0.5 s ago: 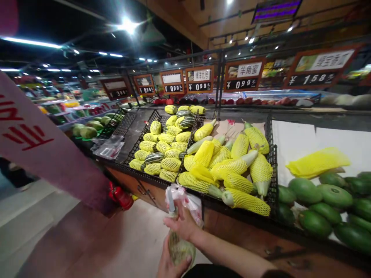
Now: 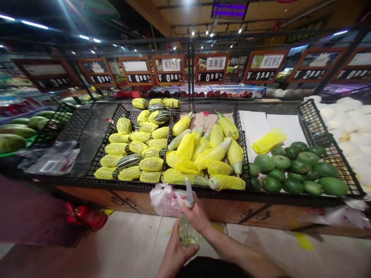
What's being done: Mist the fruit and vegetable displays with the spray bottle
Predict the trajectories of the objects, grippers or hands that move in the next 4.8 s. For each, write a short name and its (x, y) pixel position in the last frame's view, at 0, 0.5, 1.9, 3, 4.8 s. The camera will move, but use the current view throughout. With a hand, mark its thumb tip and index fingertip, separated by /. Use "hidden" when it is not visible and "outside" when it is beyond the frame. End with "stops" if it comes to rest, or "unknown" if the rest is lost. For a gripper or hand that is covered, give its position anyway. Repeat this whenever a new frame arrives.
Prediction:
clear spray bottle with grey nozzle: (189, 222) (215, 216) (201, 191) (222, 168) (162, 212)
left hand: (196, 243)/(186, 217) (222, 243)/(212, 208) (208, 206)/(198, 186) unknown
right hand: (180, 205)/(183, 200) (210, 193)/(212, 192) (193, 168)/(198, 167) (220, 145)/(223, 145) (158, 188)/(164, 188)

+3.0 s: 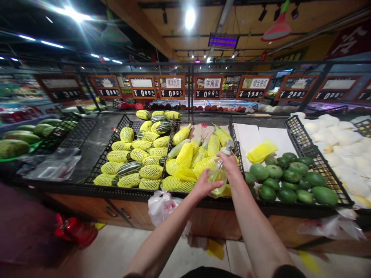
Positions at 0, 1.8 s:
clear spray bottle with grey nozzle: (219, 174) (161, 218)
right hand: (217, 153)/(219, 153) (158, 193)/(163, 194)

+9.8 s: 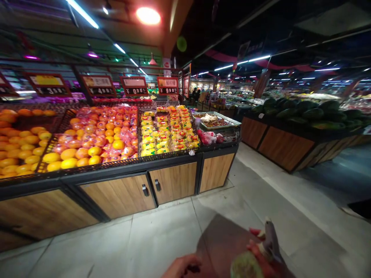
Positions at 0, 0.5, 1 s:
clear spray bottle with grey nozzle: hidden (200, 183) (175, 164)

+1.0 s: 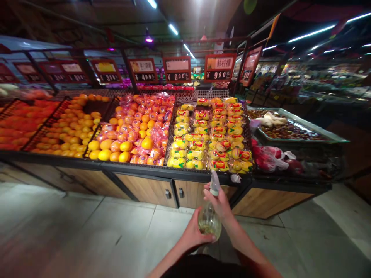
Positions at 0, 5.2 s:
clear spray bottle with grey nozzle: (210, 215) (228, 145)
left hand: (217, 243)/(208, 210) (231, 150)/(224, 146)
right hand: (205, 190)/(207, 187) (227, 129)/(229, 133)

